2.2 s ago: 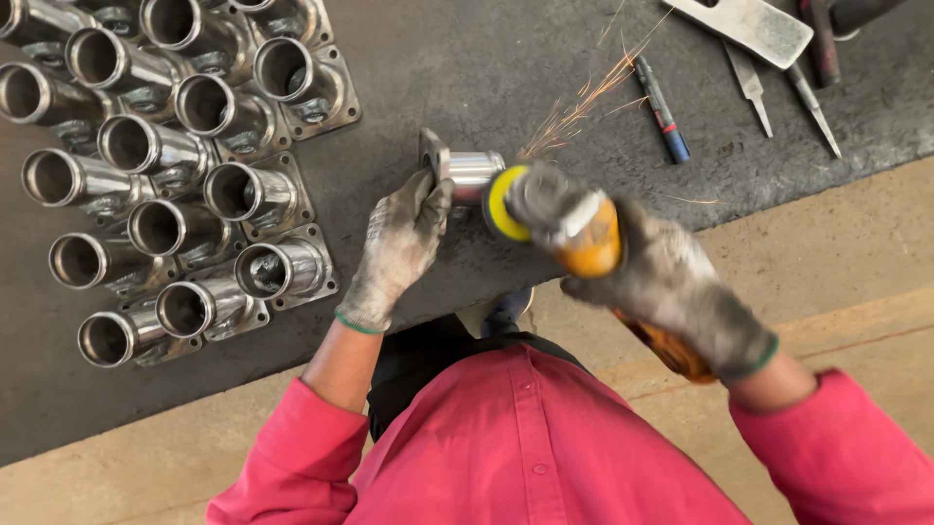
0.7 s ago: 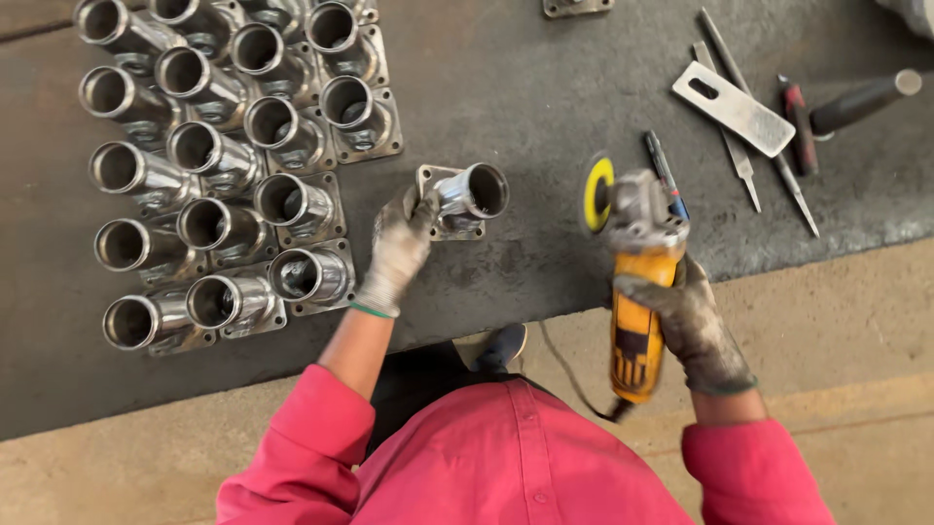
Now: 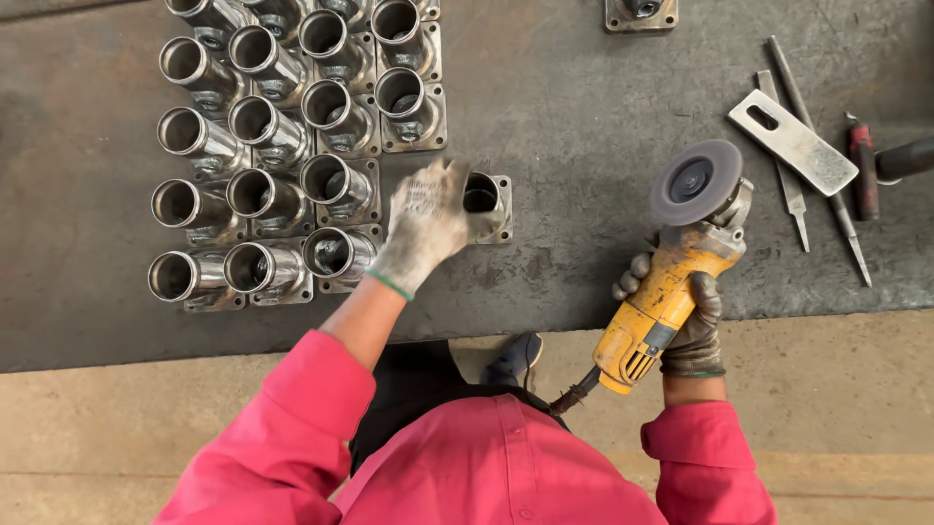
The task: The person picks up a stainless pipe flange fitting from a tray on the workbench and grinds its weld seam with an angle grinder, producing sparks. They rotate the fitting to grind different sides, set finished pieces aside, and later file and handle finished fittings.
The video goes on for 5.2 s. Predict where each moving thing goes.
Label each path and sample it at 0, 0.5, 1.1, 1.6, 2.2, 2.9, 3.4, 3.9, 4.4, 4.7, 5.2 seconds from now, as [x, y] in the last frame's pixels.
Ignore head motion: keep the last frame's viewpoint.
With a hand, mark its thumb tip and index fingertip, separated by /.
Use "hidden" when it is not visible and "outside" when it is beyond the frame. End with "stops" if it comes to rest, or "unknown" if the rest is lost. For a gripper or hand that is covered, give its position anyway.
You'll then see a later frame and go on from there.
yellow angle grinder: [674, 277] [687, 289] [582, 294] [501, 233] [468, 259] [460, 224] [521, 250] [482, 229] [443, 300] [697, 279] [908, 251]
left hand: [505, 221]/[460, 161] [479, 170]/[475, 176] [435, 306]/[410, 250] [433, 291]/[423, 251] [432, 291]/[424, 253] [436, 288]/[430, 254] [437, 283]/[431, 250] [440, 282]/[432, 246] [376, 291]/[365, 272] [449, 291]/[412, 229] [611, 188]/[582, 166]
right hand: [703, 280]/[654, 241] [710, 295]/[658, 248] [555, 280]/[572, 239] [471, 254]/[478, 208] [447, 297]/[457, 224] [429, 252]/[446, 191] [487, 287]/[508, 204] [445, 256]/[451, 188] [425, 298]/[436, 243] [711, 276]/[685, 241] outside/[880, 217]

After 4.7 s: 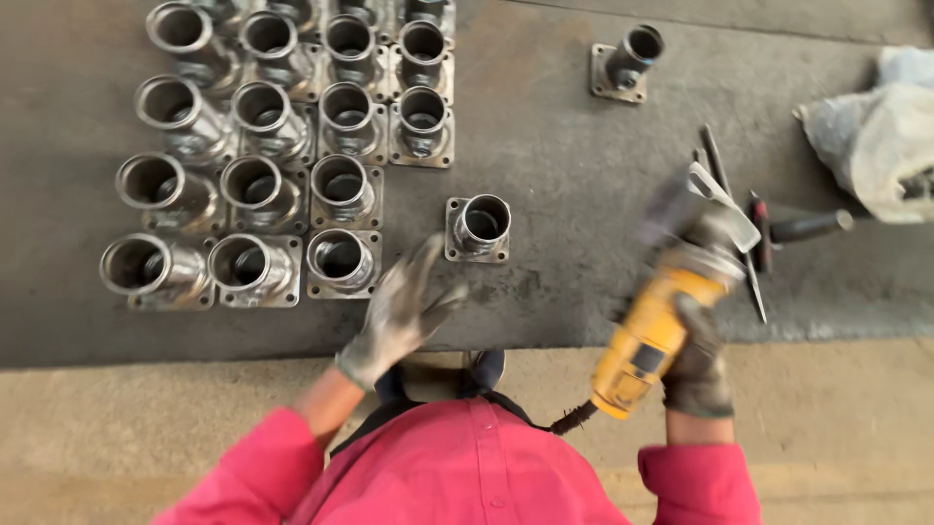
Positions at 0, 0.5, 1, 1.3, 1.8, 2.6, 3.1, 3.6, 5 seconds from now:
yellow angle grinder: [668, 302] [789, 294] [789, 290] [769, 292] [753, 293] [758, 274] [770, 266] [761, 278] [755, 289]
steel pipe flange fitting: [480, 226] [480, 226] [480, 226] [512, 220] [480, 212] [487, 193] stops
steel pipe flange fitting: [628, 64] [628, 64] [628, 64] [628, 64] [628, 64] [628, 64] [632, 74] [559, 175] [559, 223]
left hand: [458, 298]/[431, 237] [597, 222]/[573, 201] [570, 194]/[548, 187] [584, 244]/[540, 201] [520, 237]/[480, 209] [604, 260]/[576, 230] [710, 80]/[680, 35] [634, 191]/[642, 149] [635, 235]/[633, 186]
right hand: [684, 299]/[655, 271] [824, 297]/[771, 267] [822, 289]/[767, 264] [804, 288]/[748, 264] [786, 294]/[735, 269] [789, 277]/[737, 249] [800, 267]/[745, 239] [791, 276]/[742, 247] [779, 290]/[734, 259]

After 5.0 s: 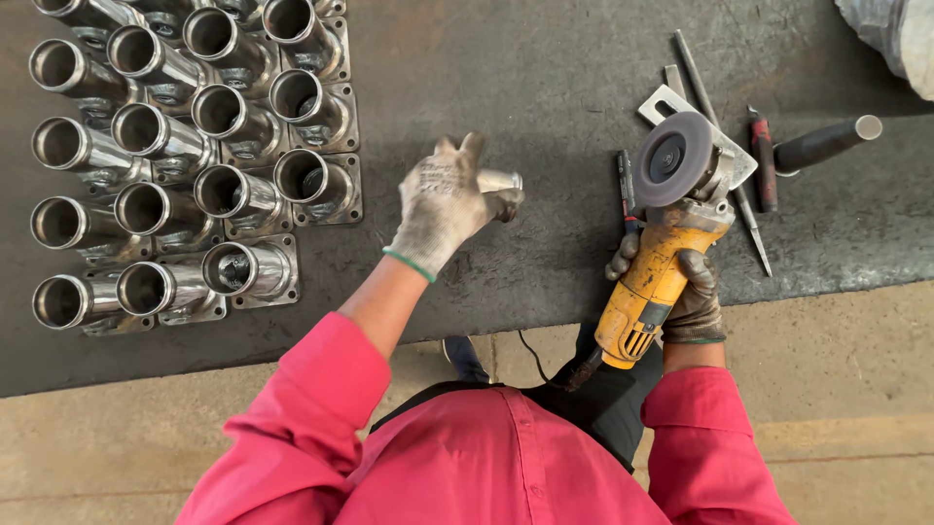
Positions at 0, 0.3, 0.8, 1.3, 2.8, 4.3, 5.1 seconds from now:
yellow angle grinder: [667, 255] [667, 254] [662, 254] [643, 279] [574, 271] [538, 288] [534, 290]
steel pipe flange fitting: [486, 187] [489, 193] [478, 213] [469, 220] [463, 233] [440, 232] [440, 226]
left hand: [490, 203]/[477, 136] [491, 158]/[476, 153] [479, 248]/[454, 174] [475, 254]/[441, 191] [474, 266]/[437, 199] [453, 259]/[425, 195] [462, 245]/[431, 188]
right hand: [689, 256]/[645, 213] [687, 259]/[642, 205] [684, 264]/[641, 215] [637, 278]/[633, 240] [548, 308]/[594, 256] [519, 323]/[565, 266] [516, 323]/[568, 263]

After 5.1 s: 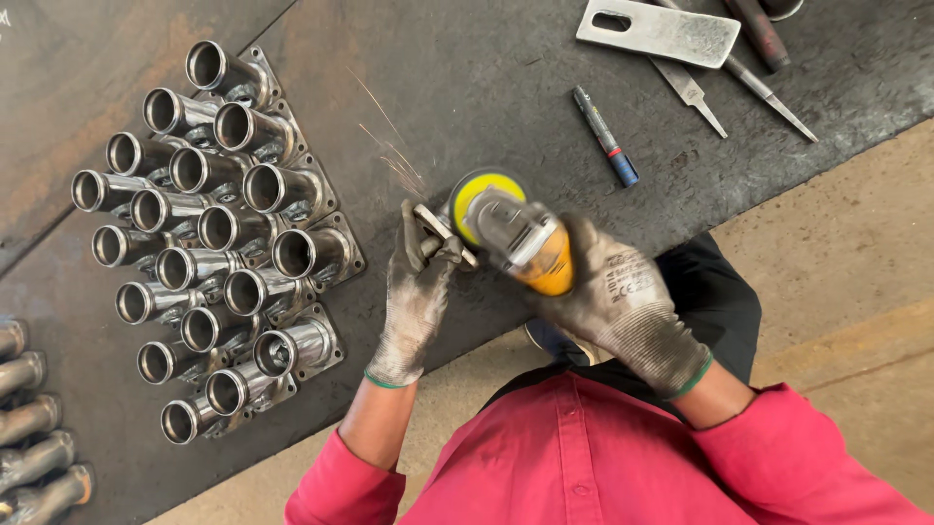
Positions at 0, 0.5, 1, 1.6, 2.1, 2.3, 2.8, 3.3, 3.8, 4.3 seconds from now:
yellow angle grinder: [540, 258] [543, 248] [564, 228] [564, 229] [554, 229] [553, 229] [546, 235] [557, 210] [589, 194] [634, 199]
steel pipe flange fitting: [450, 230] [446, 218] [449, 211] [446, 207] [447, 211] [451, 209] [449, 212] [451, 208] [443, 207] [454, 209]
left hand: [453, 243]/[407, 201] [441, 229]/[402, 197] [435, 216]/[427, 194] [430, 200]/[429, 193] [432, 211]/[412, 186] [440, 213]/[422, 182] [445, 222]/[414, 185] [438, 220]/[409, 190] [415, 204]/[419, 187] [462, 237]/[407, 185]
right hand: [535, 299]/[563, 215] [533, 280]/[561, 207] [542, 264]/[576, 188] [540, 263]/[574, 186] [537, 260]/[567, 180] [541, 264]/[570, 189] [540, 270]/[563, 191] [541, 247]/[567, 180] [557, 229]/[599, 153] [645, 189]/[603, 168]

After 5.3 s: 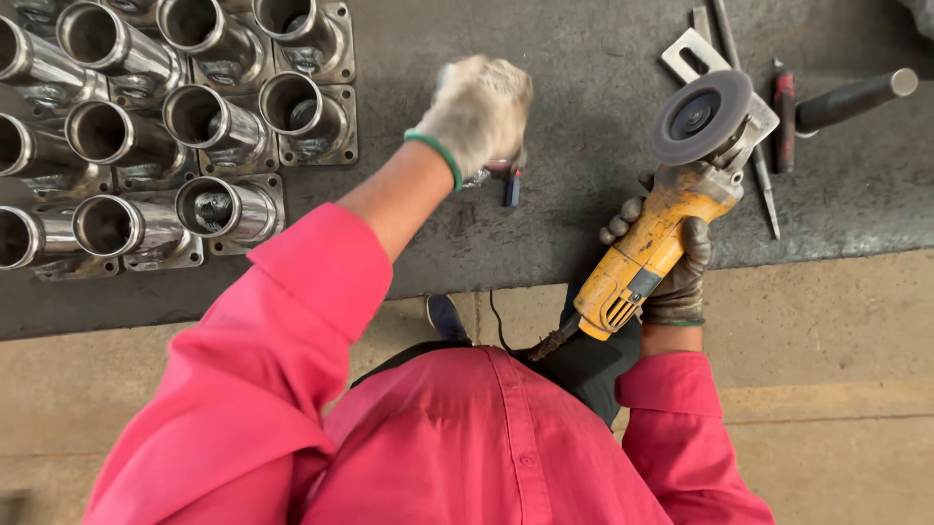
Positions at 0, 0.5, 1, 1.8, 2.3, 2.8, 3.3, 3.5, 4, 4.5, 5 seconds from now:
yellow angle grinder: [667, 222] [705, 233] [816, 295] [781, 276] [646, 231] [623, 231] [570, 283] [579, 284] [598, 242] [567, 279] [632, 252]
steel pipe flange fitting: [482, 163] [483, 135] [483, 135] [483, 135] [490, 159] [480, 168] [484, 156] [486, 151] stops
marker pen with blue cap: [514, 178] [514, 178] [615, 139] [766, 72] stops
left hand: [509, 151]/[478, 127] [575, 103]/[577, 88] [628, 91]/[637, 104] [594, 205]/[598, 154] [476, 199]/[461, 131] [453, 223]/[462, 151] [463, 184]/[463, 119] [459, 178]/[457, 107] [460, 171]/[454, 101] [464, 160]/[458, 96] [474, 174]/[451, 96]
right hand: [699, 224]/[646, 182] [735, 239]/[685, 184] [854, 314]/[810, 247] [782, 267]/[776, 227] [609, 235]/[619, 182] [579, 244]/[595, 186] [540, 316]/[568, 246] [548, 307]/[584, 240] [557, 256]/[590, 181] [539, 297]/[553, 252] [596, 264]/[639, 205]

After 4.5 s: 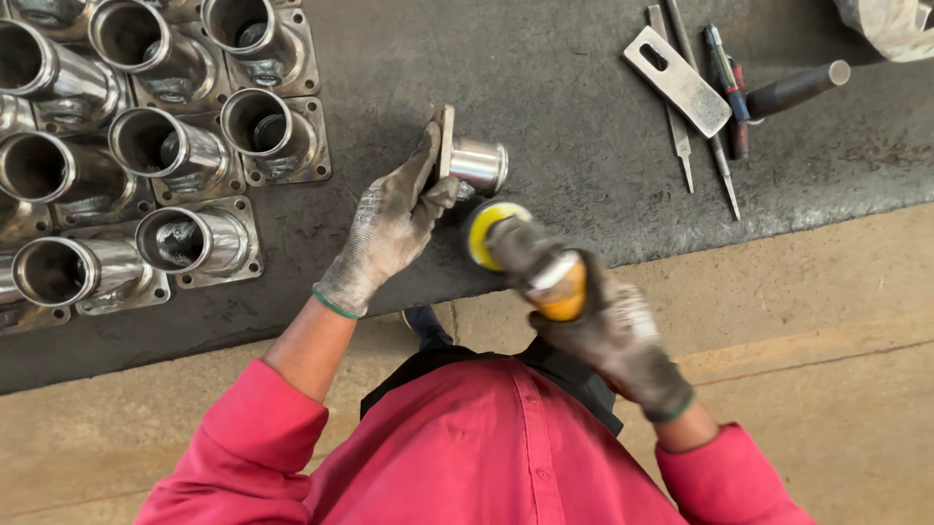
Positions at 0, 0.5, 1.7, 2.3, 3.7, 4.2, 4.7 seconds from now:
yellow angle grinder: [562, 292] [621, 259] [597, 208] [583, 271] [566, 254] [597, 247] [597, 200]
steel pipe flange fitting: [467, 159] [463, 162] [463, 209] [460, 184] [464, 149] [460, 136] [457, 168]
left hand: [451, 182]/[440, 119] [461, 195]/[432, 118] [474, 276]/[459, 222] [452, 238]/[427, 161] [466, 118]/[451, 111] [440, 174]/[426, 89] [445, 212]/[421, 131]
right hand: [538, 313]/[545, 264] [588, 274]/[623, 212] [576, 252]/[623, 190] [565, 300]/[610, 242] [542, 278]/[594, 218] [568, 279]/[621, 218] [571, 242]/[617, 180]

